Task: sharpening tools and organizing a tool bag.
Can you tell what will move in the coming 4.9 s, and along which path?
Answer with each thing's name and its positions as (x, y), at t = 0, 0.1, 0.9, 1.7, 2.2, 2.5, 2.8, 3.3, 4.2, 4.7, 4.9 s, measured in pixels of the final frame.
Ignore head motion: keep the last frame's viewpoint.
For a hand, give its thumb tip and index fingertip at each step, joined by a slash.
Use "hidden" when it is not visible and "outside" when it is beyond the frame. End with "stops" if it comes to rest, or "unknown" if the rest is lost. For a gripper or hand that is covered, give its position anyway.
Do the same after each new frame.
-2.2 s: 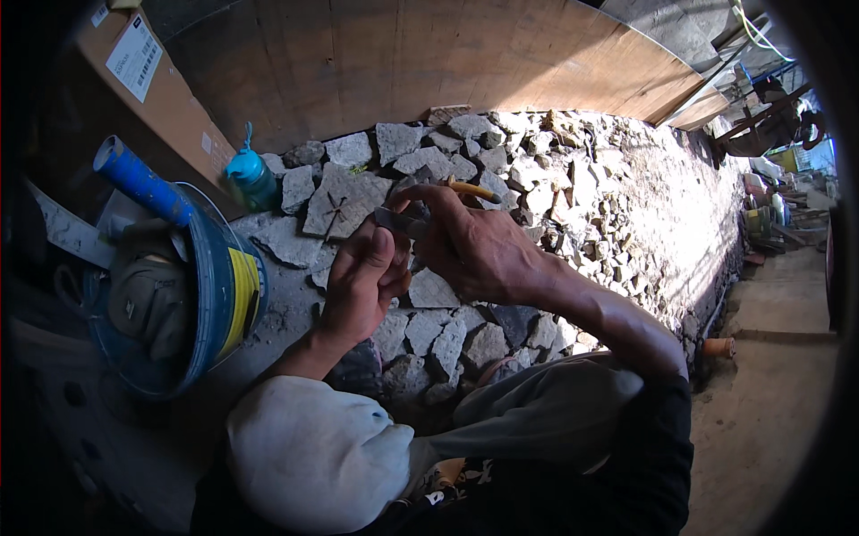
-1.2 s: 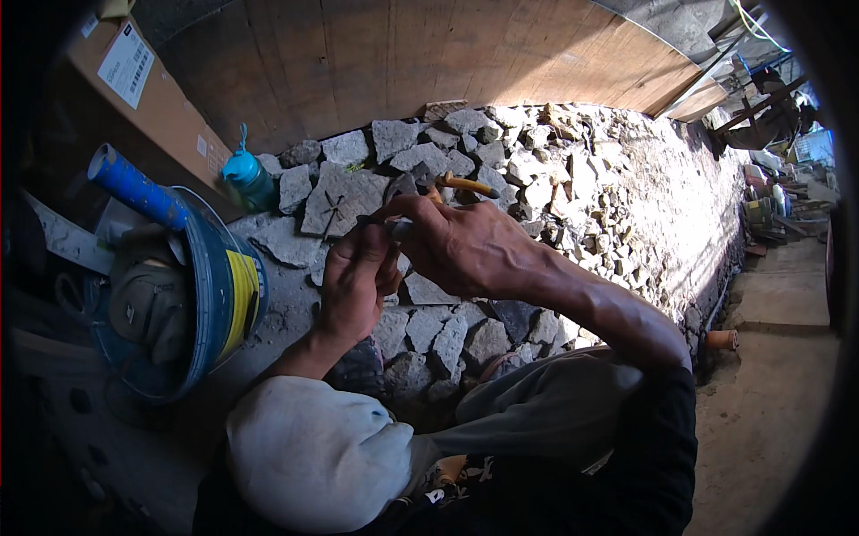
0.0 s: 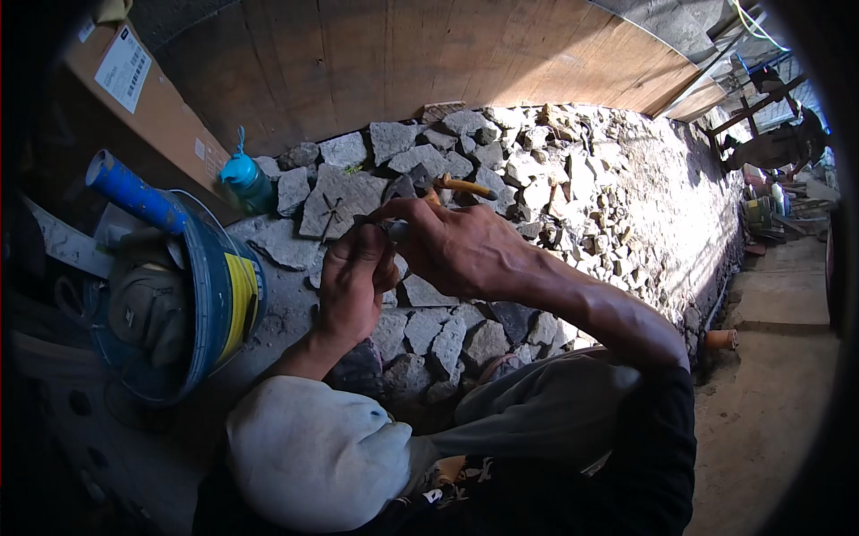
small metal knife blade: (387, 225) (387, 225) (386, 225) (388, 228) (389, 227) (387, 224) (390, 225) (391, 222) (390, 222) (425, 161) (408, 178)
left hand: (372, 226)/(383, 251) (372, 226)/(383, 250) (374, 227)/(385, 252) (383, 234)/(403, 201) (377, 233)/(398, 205) (378, 231)/(398, 206) (376, 231)/(401, 220) (377, 229)/(398, 216) (378, 230)/(397, 216) (379, 226)/(392, 199) (380, 229)/(392, 195)
right hand: (406, 256)/(399, 208) (407, 255)/(400, 207) (408, 255)/(401, 209) (414, 253)/(408, 202) (412, 256)/(407, 207) (407, 252)/(403, 203) (412, 250)/(406, 208) (412, 246)/(403, 205) (412, 244)/(399, 203) (447, 185)/(444, 154) (433, 203)/(428, 167)

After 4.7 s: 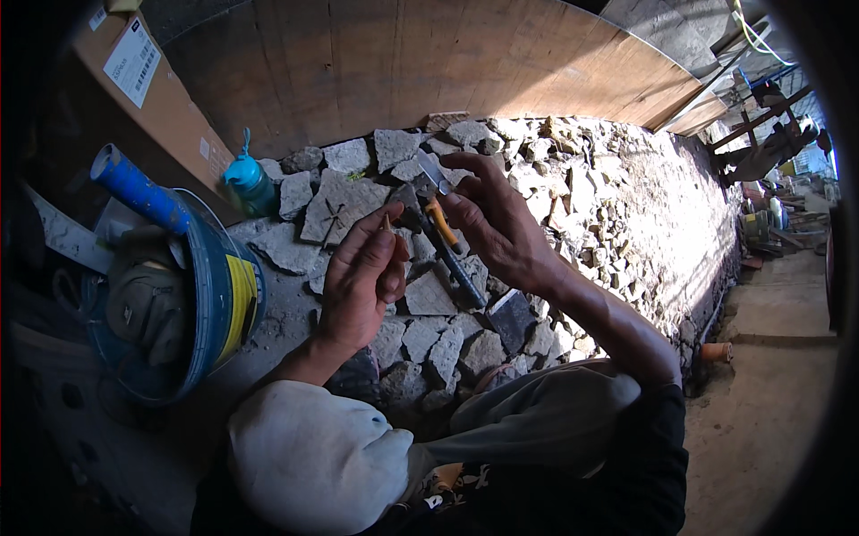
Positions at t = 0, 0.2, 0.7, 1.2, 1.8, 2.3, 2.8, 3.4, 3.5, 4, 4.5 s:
small metal knife blade: (432, 172) (415, 188) (388, 235) (392, 233) (390, 234) (393, 238) (393, 231) (396, 228) (396, 235) stops
short orange pencil: (388, 225) (386, 225) (398, 222) hidden hidden hidden hidden (405, 249) (405, 256) (396, 225) hidden
left hand: (384, 234)/(397, 207) (385, 238)/(397, 204) (386, 238)/(403, 210) (383, 239)/(405, 216) (382, 240)/(402, 220) (378, 238)/(398, 224) (381, 239)/(396, 224) (387, 240)/(404, 209) (387, 242)/(405, 209) (384, 242)/(404, 213) (381, 239)/(399, 247)
right hand: (453, 196)/(451, 165) (439, 214)/(434, 177) (416, 257)/(412, 206) (414, 262)/(410, 210) (417, 263)/(412, 216) (415, 262)/(413, 217) (413, 259)/(410, 214) (426, 249)/(421, 200) (419, 259)/(414, 207) (416, 262)/(413, 216) (410, 260)/(414, 220)

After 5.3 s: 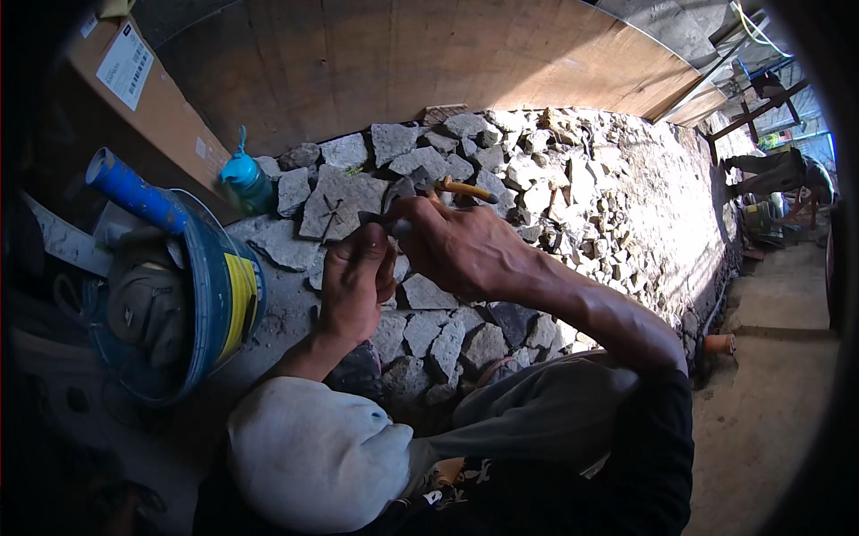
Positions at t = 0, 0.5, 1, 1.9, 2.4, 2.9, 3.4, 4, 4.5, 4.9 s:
small metal knife blade: (389, 222) (399, 190) (392, 212) (387, 226) (388, 225) (386, 224) (403, 186) (387, 223) stops
left hand: (376, 231)/(390, 249) (374, 225)/(394, 205) (382, 232)/(394, 196) (379, 232)/(400, 205) (377, 233)/(399, 210) (379, 232)/(399, 213) (376, 226)/(392, 199) (383, 232)/(402, 209) (379, 232)/(398, 209) (377, 229)/(395, 229)
right hand: (407, 252)/(408, 213) (428, 215)/(426, 178) (428, 229)/(419, 184) (410, 251)/(405, 201) (413, 253)/(410, 208) (412, 253)/(410, 208) (429, 213)/(424, 171) (412, 250)/(409, 201) (410, 250)/(402, 206) (411, 252)/(405, 207)

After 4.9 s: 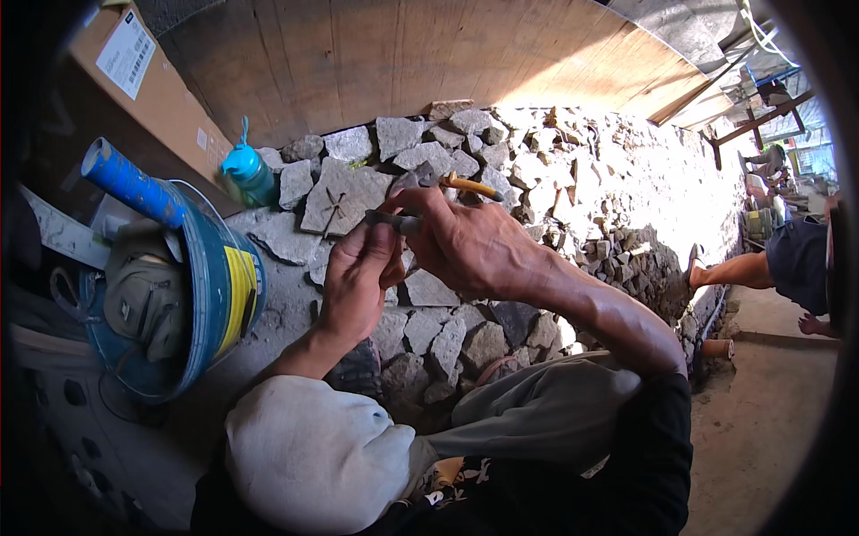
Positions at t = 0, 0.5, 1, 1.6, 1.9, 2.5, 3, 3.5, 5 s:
small metal knife blade: (393, 221) (391, 220) (427, 160) (392, 222) stops
short orange pencil: hidden hidden (391, 211) (400, 236) (396, 213) hidden hidden hidden hidden
left hand: (383, 225)/(400, 226) (379, 222)/(396, 208) (386, 224)/(401, 196) (383, 228)/(407, 203) (380, 227)/(406, 209) (380, 227)/(403, 208) (380, 227)/(403, 212) (379, 225)/(398, 207) (385, 229)/(403, 218)
right hand: (416, 250)/(411, 204) (411, 247)/(404, 203) (444, 188)/(439, 158) (417, 247)/(410, 203) (415, 250)/(412, 205) (409, 247)/(408, 200) stops

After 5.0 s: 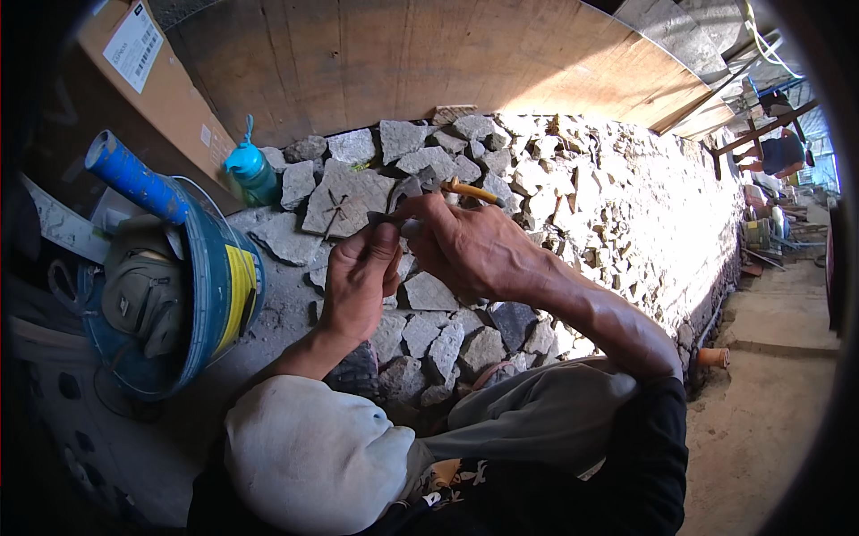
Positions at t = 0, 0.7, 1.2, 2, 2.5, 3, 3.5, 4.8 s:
small metal knife blade: (396, 222) (396, 224) (395, 220) (394, 223) (398, 218) (413, 169) (391, 224) (405, 221)
short orange pencil: hidden hidden hidden (402, 235) (397, 224) (392, 214) hidden (419, 227)
left hand: (389, 233)/(407, 222) (385, 227)/(405, 223) (383, 224)/(400, 236) (387, 229)/(407, 214) (387, 227)/(401, 235) (384, 224)/(400, 205) (399, 234)/(405, 208) (177, 308)/(180, 307)
right hand: (416, 247)/(411, 208) (416, 251)/(411, 208) (410, 250)/(408, 204) (418, 250)/(413, 212) (417, 245)/(414, 206) (439, 204)/(443, 165) (422, 243)/(420, 197) (418, 233)/(410, 235)

